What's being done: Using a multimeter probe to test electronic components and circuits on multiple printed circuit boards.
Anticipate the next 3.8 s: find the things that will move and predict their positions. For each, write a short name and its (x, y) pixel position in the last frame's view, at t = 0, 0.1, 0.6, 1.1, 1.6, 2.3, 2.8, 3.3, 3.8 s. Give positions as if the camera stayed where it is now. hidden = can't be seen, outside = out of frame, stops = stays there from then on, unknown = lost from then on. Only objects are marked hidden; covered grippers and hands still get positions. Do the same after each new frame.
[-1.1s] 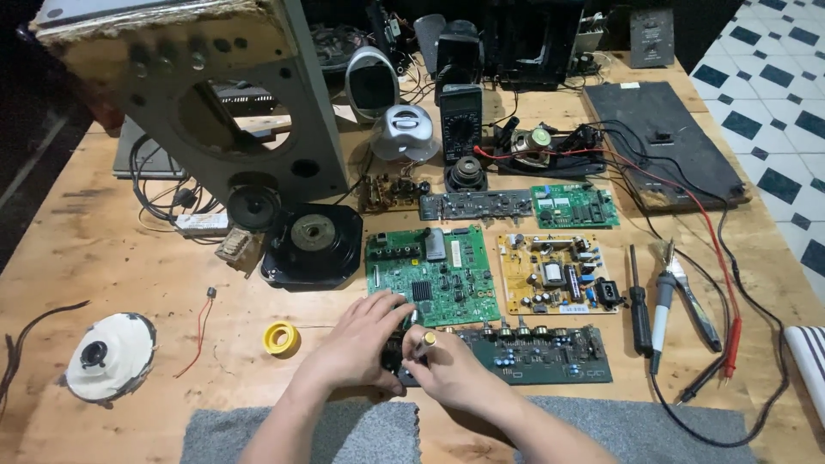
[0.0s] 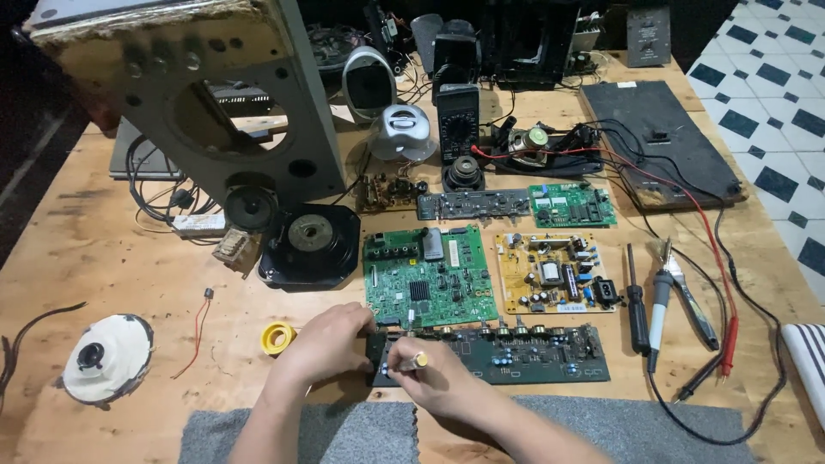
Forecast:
slim silver hand tool with gold cap: (414, 362) (410, 365) (415, 350) (399, 361) (413, 339) (402, 356) (399, 353) (389, 353) (387, 364)

